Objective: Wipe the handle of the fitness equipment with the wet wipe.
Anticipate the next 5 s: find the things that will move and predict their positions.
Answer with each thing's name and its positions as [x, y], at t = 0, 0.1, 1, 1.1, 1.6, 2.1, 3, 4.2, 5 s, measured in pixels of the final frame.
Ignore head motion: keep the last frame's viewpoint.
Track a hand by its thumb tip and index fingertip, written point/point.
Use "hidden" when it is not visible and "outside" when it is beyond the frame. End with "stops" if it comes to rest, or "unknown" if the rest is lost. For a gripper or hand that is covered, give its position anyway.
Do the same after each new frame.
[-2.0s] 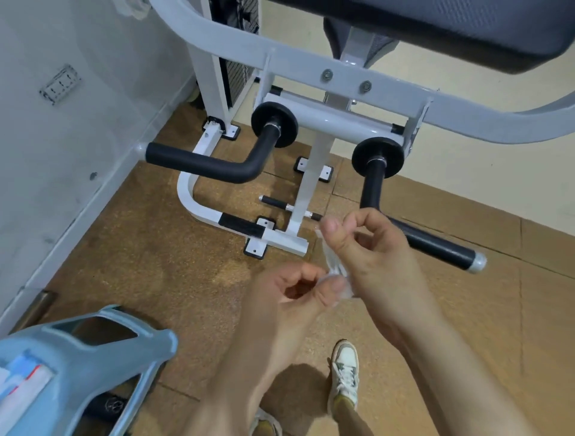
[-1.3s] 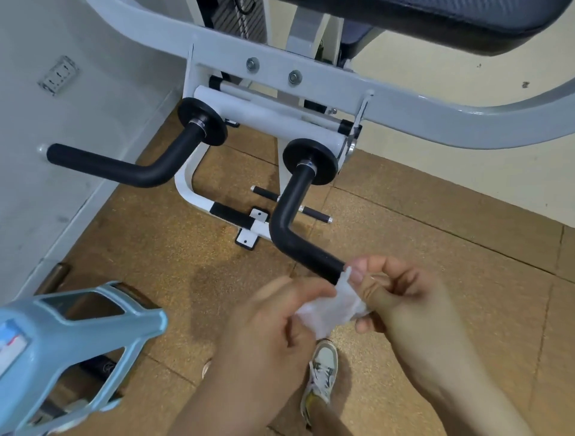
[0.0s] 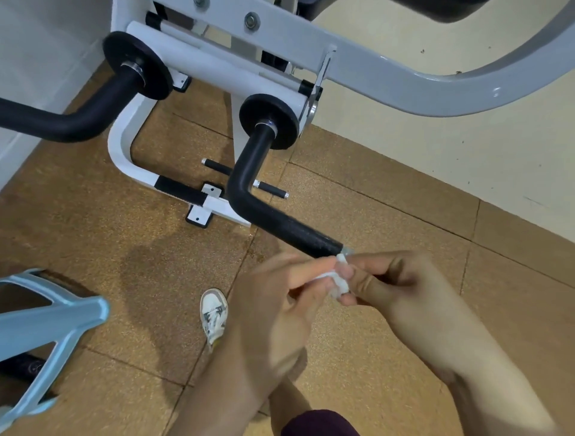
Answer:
white wet wipe: [340, 277] [332, 271] [307, 247] [320, 254] [311, 245] [303, 237] [279, 223] [266, 227] [253, 200]
left hand: [334, 275]/[349, 251] [327, 269]/[337, 258] [314, 255]/[320, 245] [315, 255]/[319, 246] [302, 256]/[303, 233] [300, 258]/[298, 231] [279, 244]/[282, 233] [279, 231]/[264, 204] [271, 197]/[249, 188]
right hand: [335, 271]/[314, 275] [331, 275]/[316, 269] [322, 245]/[312, 236] [326, 255]/[318, 246] [328, 241]/[319, 233] [320, 234]/[312, 229] [287, 236]/[282, 224] [267, 207]/[254, 213] [277, 202]/[249, 209]

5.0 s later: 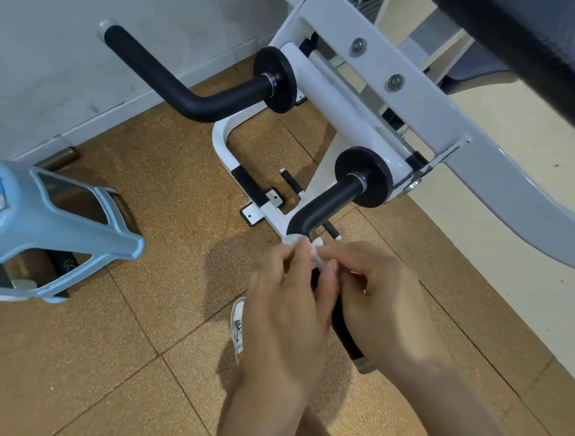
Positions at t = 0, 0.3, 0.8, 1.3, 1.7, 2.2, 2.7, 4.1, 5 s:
white wet wipe: [310, 248] [307, 238] [303, 222] [307, 222] [317, 210] [352, 185] [358, 182] [357, 176] [341, 177]
left hand: [330, 259]/[312, 233] [312, 242]/[301, 232] [310, 224]/[309, 221] [315, 233]/[310, 227] [321, 211]/[325, 171] [356, 175]/[356, 172] [361, 165]/[363, 167] [363, 177]/[373, 159] [338, 166]/[359, 161]
right hand: [332, 263]/[302, 256] [319, 253]/[312, 248] [338, 264]/[316, 249] [334, 255]/[316, 235] [331, 242]/[325, 203] [362, 212]/[350, 186] [367, 214]/[357, 191] [360, 200]/[366, 172] [351, 182]/[349, 175]

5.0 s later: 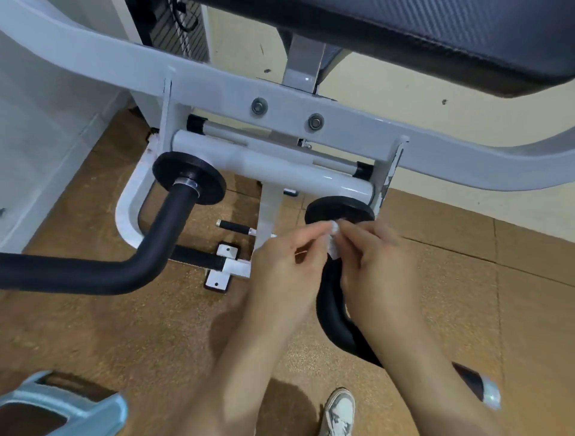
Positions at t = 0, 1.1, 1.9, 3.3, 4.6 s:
white wet wipe: [332, 239] [332, 253] [331, 298] [341, 355] [428, 392]
left hand: [327, 234]/[343, 219] [334, 238]/[334, 243] [325, 291]/[329, 267] [326, 331]/[341, 316] [389, 383]/[399, 352]
right hand: [342, 236]/[333, 228] [357, 273]/[341, 240] [362, 284]/[345, 258] [318, 353]/[323, 335] [403, 380]/[415, 379]

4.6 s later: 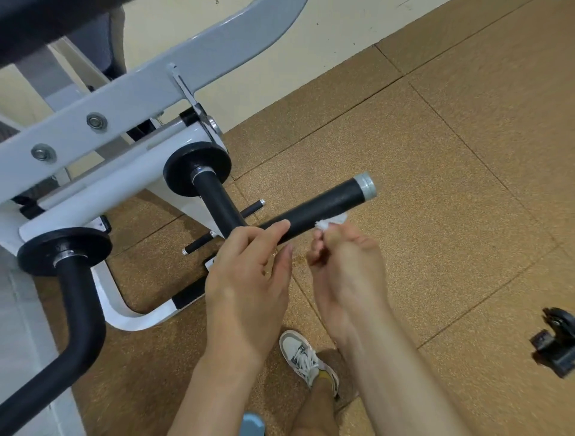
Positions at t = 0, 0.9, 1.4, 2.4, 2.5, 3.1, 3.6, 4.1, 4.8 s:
white wet wipe: [331, 221] [373, 201] [341, 175] [276, 216] [266, 220] [231, 205] [217, 169] [189, 172] [188, 176]
left hand: [291, 243]/[286, 217] [331, 225]/[338, 206] [319, 212]/[328, 191] [273, 231]/[234, 207] [269, 232]/[232, 209] [258, 235]/[219, 196] [217, 214]/[213, 189] [184, 205]/[186, 179] [200, 182]/[183, 157]
right hand: [318, 230]/[311, 223] [372, 202]/[357, 194] [339, 165]/[343, 170] [272, 207]/[286, 220] [261, 213]/[274, 225] [230, 207]/[238, 218] [215, 172]/[214, 180] [202, 174]/[204, 180] [204, 170]/[192, 176]

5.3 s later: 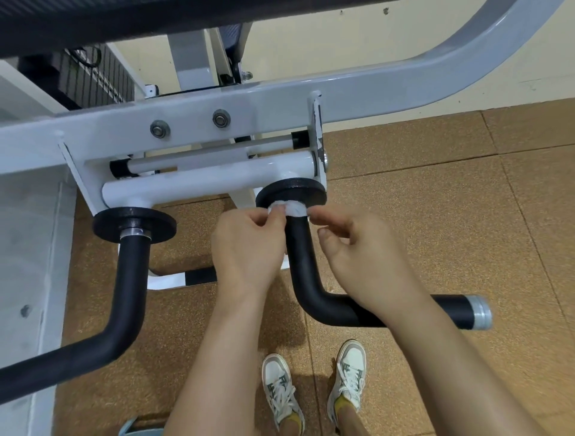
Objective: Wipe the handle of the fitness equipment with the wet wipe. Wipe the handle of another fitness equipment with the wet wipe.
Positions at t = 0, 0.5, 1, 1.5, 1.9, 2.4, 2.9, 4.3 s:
white wet wipe: [289, 209] [285, 212] [303, 220] [288, 219] [275, 218] [282, 235] [311, 349] hidden
left hand: [280, 197]/[289, 225] [285, 207]/[299, 223] [306, 222]/[306, 214] [318, 197]/[304, 215] [278, 214]/[279, 207] [280, 227]/[290, 263] [321, 322]/[352, 318] unknown
right hand: [322, 226]/[300, 205] [322, 236]/[300, 207] [328, 235]/[302, 221] [335, 233]/[315, 217] [340, 226]/[322, 204] [311, 232]/[294, 214] [329, 357]/[302, 316] unknown

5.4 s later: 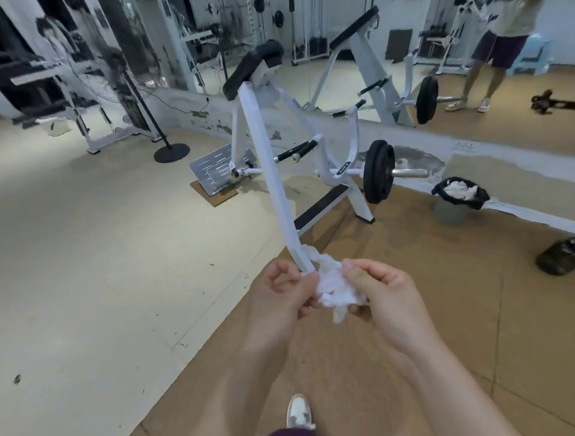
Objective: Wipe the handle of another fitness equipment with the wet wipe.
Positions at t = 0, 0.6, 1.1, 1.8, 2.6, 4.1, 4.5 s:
white wet wipe: [333, 283] [302, 138] [305, 125] [297, 135] [297, 150] [297, 148] [302, 150]
left hand: [319, 279]/[304, 286] [298, 139]/[295, 141] [294, 123]/[295, 121] [296, 138]/[300, 135] [297, 150]/[297, 150] [299, 145]/[300, 145] [301, 147]/[302, 149]
right hand: [340, 264]/[331, 271] [305, 134]/[299, 130] [308, 118]/[309, 122] [295, 132]/[295, 133] [301, 149]/[298, 151] [301, 149]/[298, 149] [303, 153]/[301, 148]

